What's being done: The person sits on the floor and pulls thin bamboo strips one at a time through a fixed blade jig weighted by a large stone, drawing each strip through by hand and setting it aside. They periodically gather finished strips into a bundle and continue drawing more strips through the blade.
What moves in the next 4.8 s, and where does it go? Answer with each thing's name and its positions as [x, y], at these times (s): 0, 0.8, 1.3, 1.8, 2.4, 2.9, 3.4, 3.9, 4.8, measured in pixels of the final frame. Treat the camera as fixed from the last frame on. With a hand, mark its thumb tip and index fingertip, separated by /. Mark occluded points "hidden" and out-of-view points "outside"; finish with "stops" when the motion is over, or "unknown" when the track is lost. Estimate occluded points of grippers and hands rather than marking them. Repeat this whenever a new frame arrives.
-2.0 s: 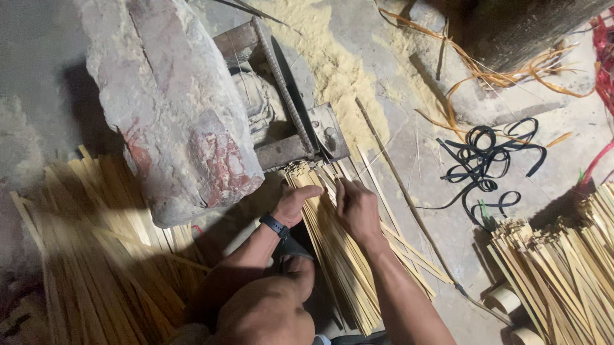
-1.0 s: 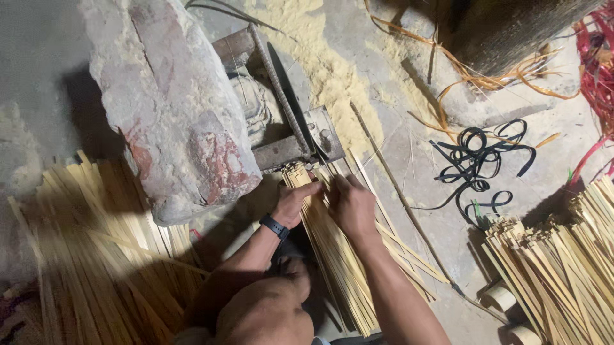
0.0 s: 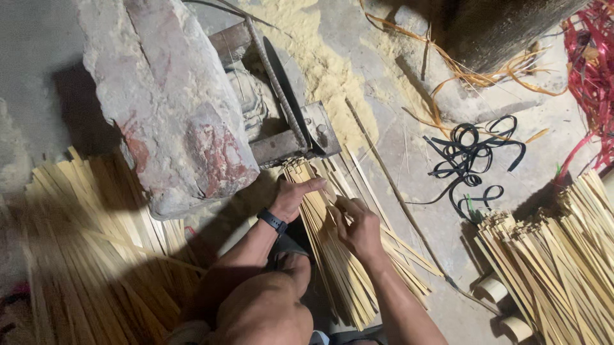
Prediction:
right hand: [336, 206]/[340, 194] [339, 209]/[342, 192] [325, 178]/[331, 188] [337, 210]/[337, 202] [333, 186]/[333, 175] [342, 203]/[342, 196] [331, 181]/[333, 178] [332, 185]/[332, 179] [341, 194]/[339, 187]

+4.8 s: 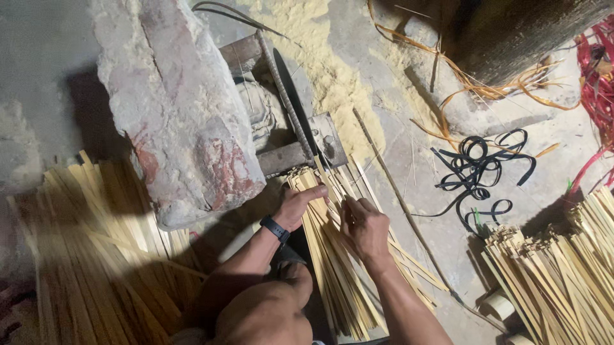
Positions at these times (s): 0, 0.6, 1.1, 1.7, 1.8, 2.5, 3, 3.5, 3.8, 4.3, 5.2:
left hand: [325, 191]/[326, 194] [326, 195]/[329, 197] [315, 194]/[319, 191] [317, 193]/[320, 190] [315, 193]/[317, 189] [310, 194]/[312, 196] [313, 196]/[313, 189] [319, 189]/[320, 193] [315, 198]/[319, 190] [316, 196]/[321, 191] [315, 193]/[316, 189]
right hand: [347, 205]/[345, 198] [347, 211]/[351, 200] [323, 193]/[332, 193] [334, 210]/[337, 196] [327, 198]/[333, 186] [365, 214]/[359, 214] [328, 188]/[331, 191] [337, 230]/[341, 211] [350, 214]/[347, 207] [346, 212]/[348, 199] [337, 194]/[337, 186]

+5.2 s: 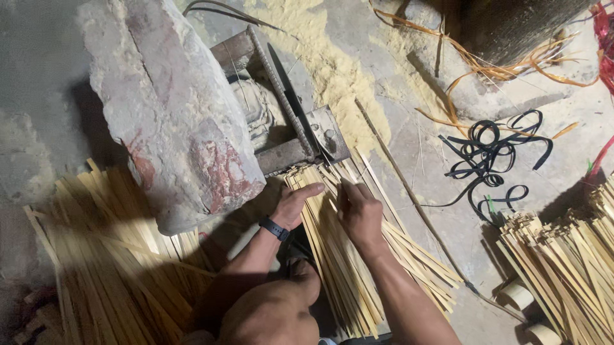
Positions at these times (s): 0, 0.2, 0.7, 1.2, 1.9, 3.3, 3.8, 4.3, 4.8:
right hand: [342, 189]/[342, 180] [333, 182]/[334, 173] [345, 197]/[345, 191] [350, 207]/[353, 198] [345, 209]/[353, 196] [344, 194]/[343, 194] [346, 212]/[346, 201] [341, 185]/[340, 180] [349, 212]/[348, 201]

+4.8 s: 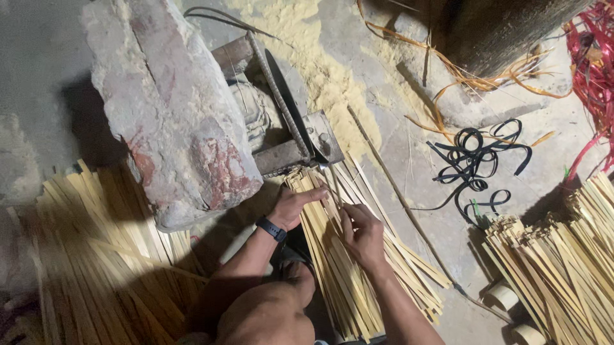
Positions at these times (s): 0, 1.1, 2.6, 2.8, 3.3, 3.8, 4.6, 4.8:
right hand: [342, 213]/[341, 203] [341, 207]/[338, 211] [335, 221]/[338, 213] [342, 213]/[340, 209] [340, 192]/[341, 193] [348, 208]/[350, 195] [348, 215]/[345, 207] [335, 190]/[335, 187]

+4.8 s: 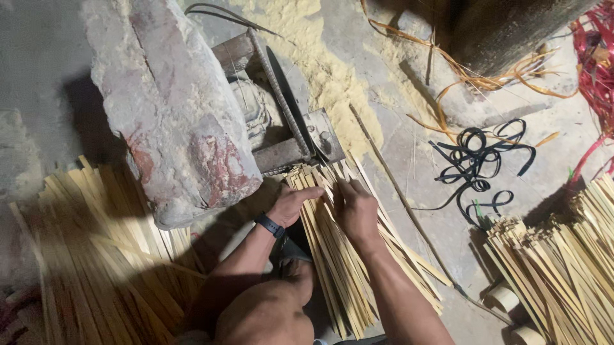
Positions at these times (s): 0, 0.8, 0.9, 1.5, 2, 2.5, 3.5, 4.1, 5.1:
bundle of bamboo strips: [331, 250] [329, 249] [331, 250] [328, 249] [331, 249] [328, 251] [302, 236] [310, 244] [330, 251]
left hand: [320, 191]/[323, 187] [318, 192]/[318, 183] [319, 191]/[319, 186] [320, 188]/[322, 183] [323, 190]/[326, 184] [317, 187]/[318, 178] [289, 184]/[299, 171] [297, 182]/[299, 171] [315, 195]/[318, 190]
right hand: [335, 189]/[336, 186] [330, 186]/[330, 181] [332, 188]/[331, 177] [339, 195]/[340, 186] [342, 211]/[342, 200] [334, 190]/[331, 179] [317, 223]/[317, 218] [342, 222]/[342, 217] [342, 210]/[347, 199]

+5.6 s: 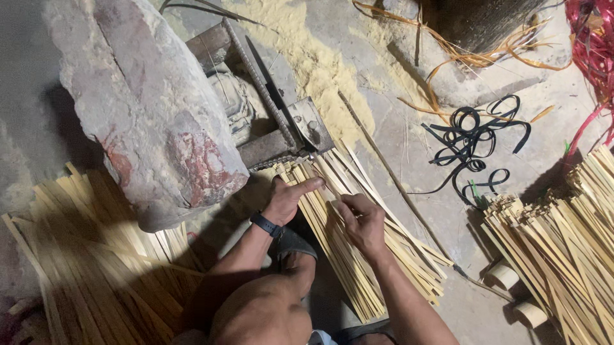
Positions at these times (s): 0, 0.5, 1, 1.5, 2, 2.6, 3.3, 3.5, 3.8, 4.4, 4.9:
left hand: [315, 184]/[315, 179] [310, 177]/[308, 171] [313, 179]/[316, 174] [314, 180]/[319, 178] [310, 179]/[284, 180] [312, 180]/[314, 181] [312, 171]/[305, 172] [314, 182]/[317, 181] [320, 186]/[323, 185] [314, 189]/[317, 180] [315, 184]/[319, 181]
right hand: [338, 203]/[338, 201] [320, 175]/[319, 168] [339, 193]/[337, 182] [337, 194]/[339, 182] [319, 180]/[325, 178] [345, 202]/[343, 189] [328, 181]/[329, 179] [348, 201]/[342, 201] [346, 208]/[346, 203] [339, 195]/[336, 190] [337, 190]/[336, 179]

